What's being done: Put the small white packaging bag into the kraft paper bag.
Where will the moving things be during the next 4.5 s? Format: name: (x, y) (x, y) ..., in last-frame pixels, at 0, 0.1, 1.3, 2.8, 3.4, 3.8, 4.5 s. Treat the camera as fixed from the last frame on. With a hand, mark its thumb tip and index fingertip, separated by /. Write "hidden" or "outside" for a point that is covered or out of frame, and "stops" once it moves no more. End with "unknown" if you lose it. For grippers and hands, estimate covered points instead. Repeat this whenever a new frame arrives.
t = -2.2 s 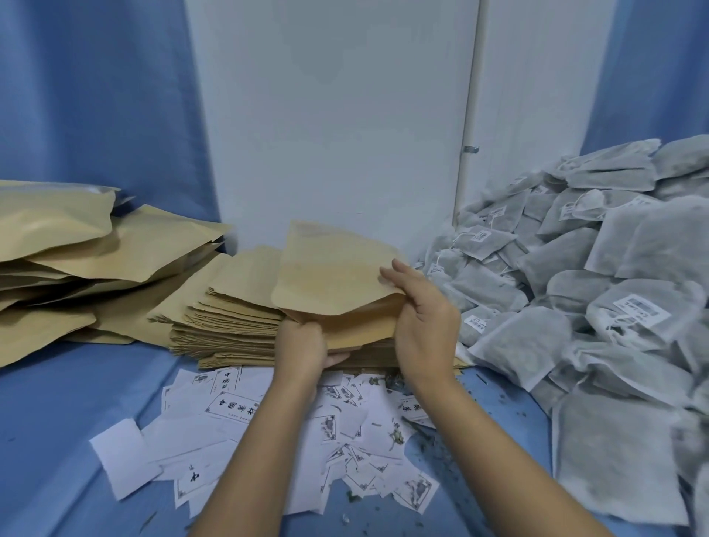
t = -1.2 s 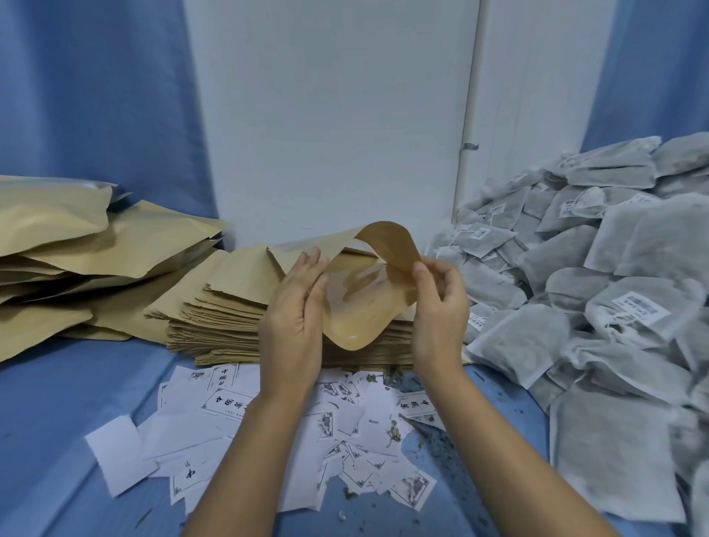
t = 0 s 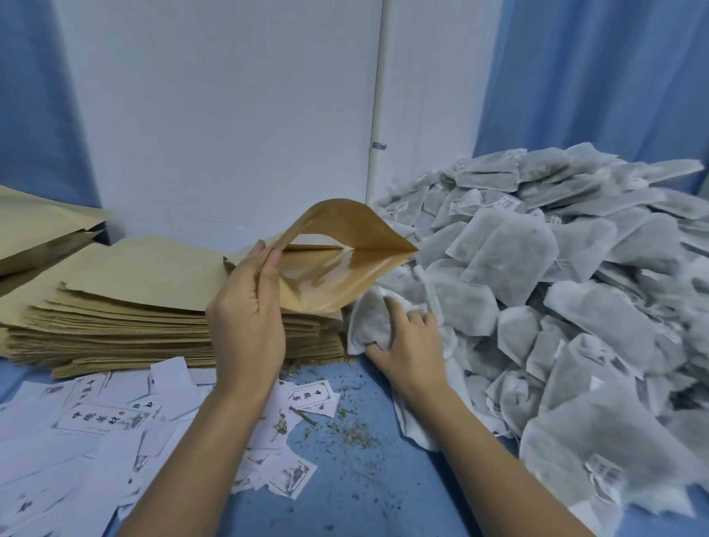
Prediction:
kraft paper bag: (330, 257) (324, 254) (314, 254) (273, 243) (268, 261) (261, 261) (283, 269)
bunch of white sachets: (384, 316) (378, 305) (382, 301) (330, 326) (289, 281) (275, 286) (270, 264)
left hand: (271, 256)/(272, 241) (263, 254)/(266, 243) (248, 250)/(259, 246) (216, 249)/(216, 225) (260, 271)/(266, 256) (258, 273)/(262, 259) (242, 258)/(244, 249)
right hand: (371, 341)/(388, 293) (360, 333)/(382, 280) (391, 282)/(407, 279) (342, 306)/(309, 277) (298, 273)/(289, 269) (290, 251)/(296, 274) (353, 298)/(353, 317)

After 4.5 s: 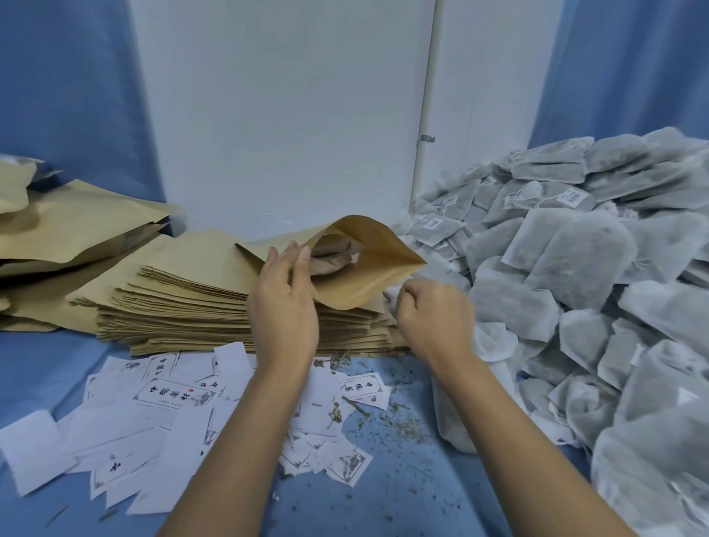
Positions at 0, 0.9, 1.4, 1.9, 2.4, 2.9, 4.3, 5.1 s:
kraft paper bag: (341, 260) (341, 261) (338, 259) (329, 236) (326, 232) (322, 228) (305, 247) (319, 251)
bunch of white sachets: (332, 255) (330, 255) (326, 253) (311, 234) (308, 232) (303, 228) hidden hidden
white sachets with barcode tag: (441, 279) (446, 288) (438, 286) (413, 268) (413, 272) (418, 260) (345, 268) (341, 266)
single white sachet: hidden (402, 300) (402, 295) (362, 281) (362, 279) (341, 322) stops
left hand: (304, 249)/(304, 240) (301, 249)/(306, 241) (294, 247)/(297, 238) (262, 241)/(273, 237) (257, 240)/(272, 237) (250, 238)/(260, 236) (314, 262)/(311, 251) (318, 259)/(323, 251)
right hand: (409, 291)/(407, 311) (410, 302)/(408, 288) (410, 308)/(428, 291) (390, 277)/(410, 264) (400, 290)/(404, 288) (419, 270)/(426, 273) (348, 258)/(343, 252) (325, 256)/(317, 256)

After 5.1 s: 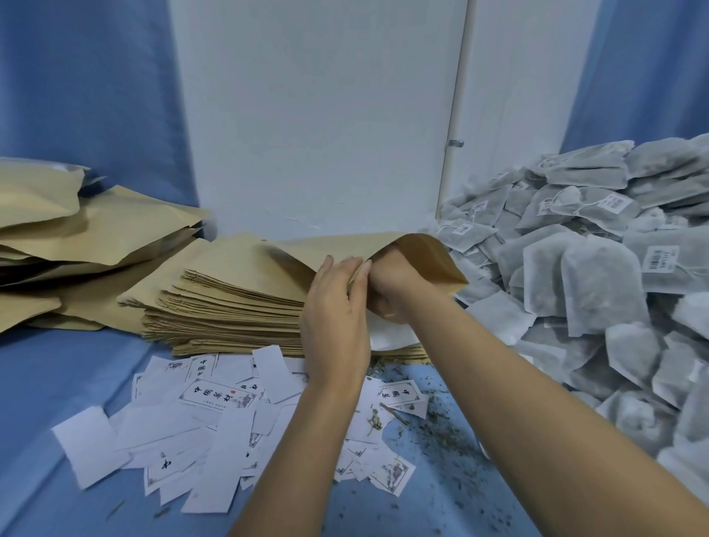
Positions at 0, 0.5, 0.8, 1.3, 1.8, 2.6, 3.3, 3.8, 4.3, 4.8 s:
kraft paper bag: (360, 257) (362, 260) (364, 258) (361, 256) (362, 259) (365, 263) (345, 257) (349, 254) (366, 247) (362, 252)
single white sachet: (389, 332) (389, 332) (389, 332) (389, 332) (389, 332) (373, 334) (392, 291) (370, 270) hidden hidden
left hand: (360, 265)/(363, 257) (349, 261)/(357, 260) (353, 262)/(360, 262) (355, 265)/(360, 258) (334, 258)/(339, 255) (323, 259)/(334, 258) (314, 261)/(330, 266) (320, 266)/(329, 260) (353, 256)/(356, 249) (348, 262)/(352, 256)
right hand: (361, 261)/(355, 262) (389, 260)/(385, 272) (375, 264)/(366, 264) (367, 261)/(351, 265) (365, 263)/(360, 281) (369, 327)/(364, 338) (408, 267)/(406, 277) (391, 259)/(391, 252) (376, 233)/(371, 229) (375, 250)/(369, 245)

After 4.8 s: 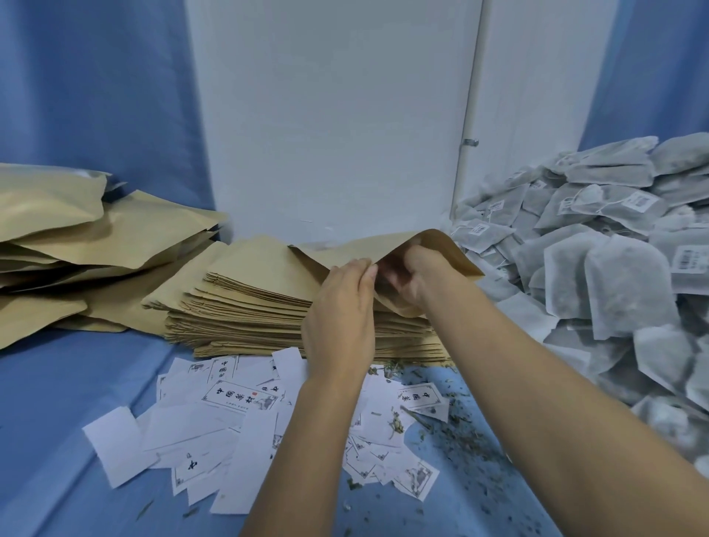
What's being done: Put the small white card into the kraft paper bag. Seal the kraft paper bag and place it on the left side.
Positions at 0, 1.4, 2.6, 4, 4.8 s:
kraft paper bag: (382, 255) (386, 269) (407, 268) (389, 279) (388, 280)
small white card: hidden (356, 404) (387, 287) hidden hidden
left hand: (369, 265)/(371, 258) (336, 265)/(339, 256) (355, 276)/(367, 273) (377, 301)/(369, 306) (376, 303)/(376, 319)
right hand: (393, 252)/(386, 247) (361, 415)/(336, 393) (408, 285)/(400, 289) (395, 302)/(407, 311) (404, 297)/(408, 310)

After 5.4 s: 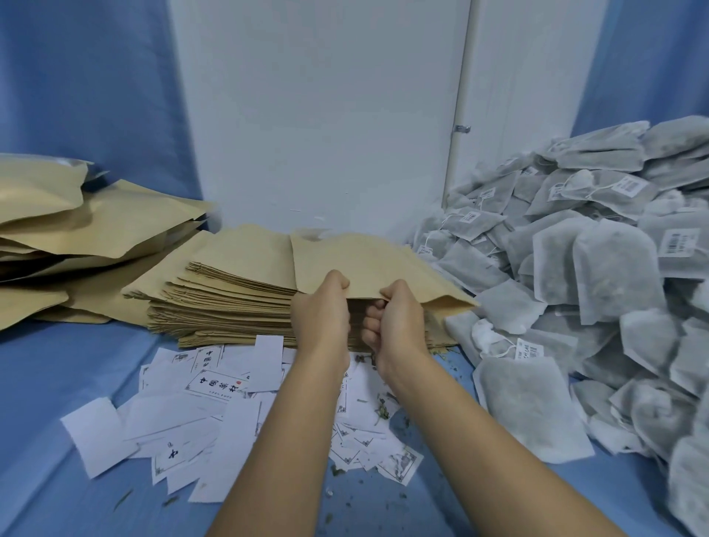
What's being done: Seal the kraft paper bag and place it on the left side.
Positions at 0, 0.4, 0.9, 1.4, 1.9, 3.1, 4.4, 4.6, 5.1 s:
kraft paper bag: (368, 269) (359, 269) (336, 269) (310, 266) (282, 266) (335, 270) (68, 190) stops
left hand: (344, 284)/(337, 293) (352, 283)/(354, 297) (341, 280)/(341, 292) (358, 295)/(356, 306) (337, 297)/(340, 307) (275, 279)/(281, 293) (58, 217)/(73, 219) (47, 226)/(59, 222) (186, 235)/(190, 222)
right hand: (380, 292)/(385, 300) (367, 288)/(370, 302) (377, 292)/(386, 304) (362, 298)/(360, 312) (348, 298)/(348, 314) (380, 298)/(387, 308) (142, 217)/(144, 217) (131, 227)/(137, 228) (249, 245)/(245, 240)

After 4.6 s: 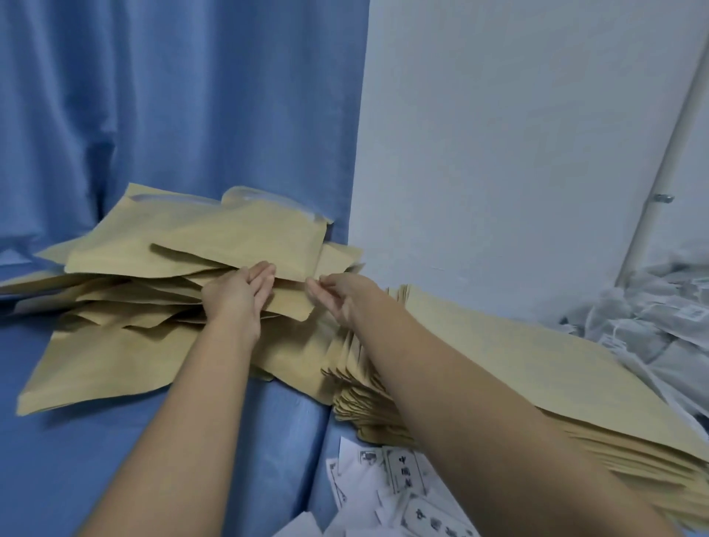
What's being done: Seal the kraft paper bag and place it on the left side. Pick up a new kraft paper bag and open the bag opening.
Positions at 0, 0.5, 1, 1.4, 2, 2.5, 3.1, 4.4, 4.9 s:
kraft paper bag: (537, 360) (537, 360) (698, 418) (675, 409) (669, 420) (706, 428) outside outside (697, 429)
left hand: (245, 276)/(251, 269) (411, 315)/(423, 303) (436, 380)/(475, 395) (459, 355)/(467, 332) (603, 425)/(589, 408) (612, 428)/(599, 419) (625, 431)/(649, 387) (586, 384)/(592, 337) (557, 437)/(531, 405)
right hand: (313, 282)/(313, 281) (470, 333)/(456, 322) (594, 406)/(577, 387) (634, 463)/(575, 416) (622, 439)/(629, 426) (607, 438)/(633, 438) (617, 425)/(626, 421) (627, 420)/(623, 374) (695, 441)/(647, 371)

